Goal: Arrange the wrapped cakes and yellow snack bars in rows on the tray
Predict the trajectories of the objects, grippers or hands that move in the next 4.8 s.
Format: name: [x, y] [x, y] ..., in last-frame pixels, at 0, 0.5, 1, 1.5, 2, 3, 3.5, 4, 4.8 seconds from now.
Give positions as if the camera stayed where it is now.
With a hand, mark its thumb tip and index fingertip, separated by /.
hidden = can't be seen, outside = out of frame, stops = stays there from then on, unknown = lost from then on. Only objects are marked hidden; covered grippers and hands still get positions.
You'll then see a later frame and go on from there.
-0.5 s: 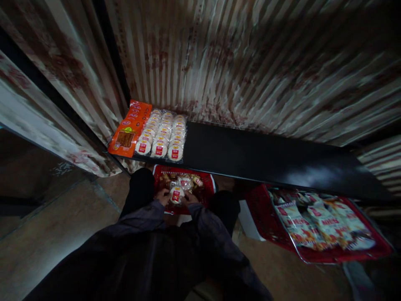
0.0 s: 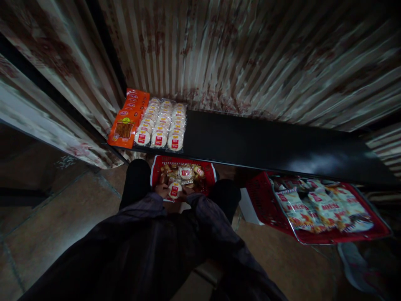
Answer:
round white wrapped cake with red label: [175, 191] [160, 187] [159, 149] [160, 142] stops
round white wrapped cake with red label: [185, 172] [185, 172] hidden hidden hidden hidden [184, 171] [180, 172] [174, 175]
left hand: [172, 191]/[170, 190] [155, 185]/[154, 185] [154, 152]/[151, 145] [159, 149]/[157, 140] [161, 148]/[162, 138] [164, 147]/[162, 136] [173, 179]/[178, 176] [176, 180]/[176, 174] [170, 176]/[168, 175]
right hand: [177, 194]/[179, 192] [165, 187]/[164, 181] [164, 155]/[170, 145] [165, 147]/[167, 141] [172, 140]/[175, 131] [174, 139]/[177, 129] unknown

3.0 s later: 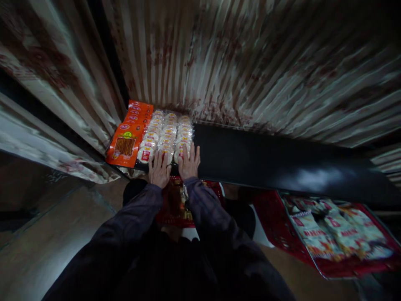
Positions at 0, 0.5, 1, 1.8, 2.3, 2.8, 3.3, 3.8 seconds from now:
round white wrapped cake with red label: hidden [191, 193] [185, 191] [180, 197] [170, 194] [162, 184] [170, 178] [183, 165]
left hand: [169, 167]/[167, 154] [179, 203]/[184, 198] [181, 201]/[181, 193] [176, 200]/[173, 198] [165, 194]/[162, 191] [154, 188]/[154, 183] [164, 187]/[162, 178] [177, 177]/[176, 162]

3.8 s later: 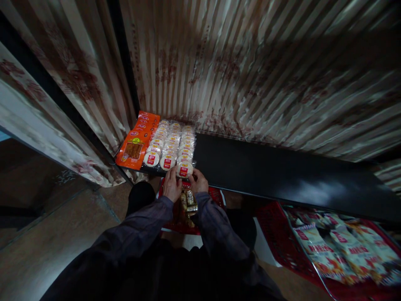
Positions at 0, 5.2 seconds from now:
left hand: [179, 180]/[178, 166] [176, 210]/[177, 209]
right hand: [190, 175]/[190, 170] [185, 212]/[184, 210]

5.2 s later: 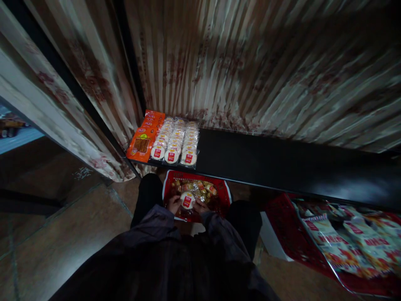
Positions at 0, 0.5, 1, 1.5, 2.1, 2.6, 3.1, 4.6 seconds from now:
round white wrapped cake with red label: [187, 201] [187, 200] [180, 186] [170, 171] [162, 161] [158, 157] [157, 156] [160, 150]
left hand: [182, 201]/[183, 200] [184, 197]/[184, 199] [174, 184]/[173, 182] [163, 171]/[161, 168] [159, 165]/[154, 157] [157, 165]/[155, 156] [160, 165]/[157, 155] [162, 159]/[160, 150]

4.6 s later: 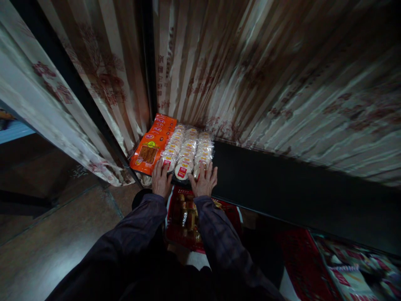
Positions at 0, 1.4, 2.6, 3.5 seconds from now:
left hand: [170, 174]/[169, 164] [181, 172]/[177, 159] stops

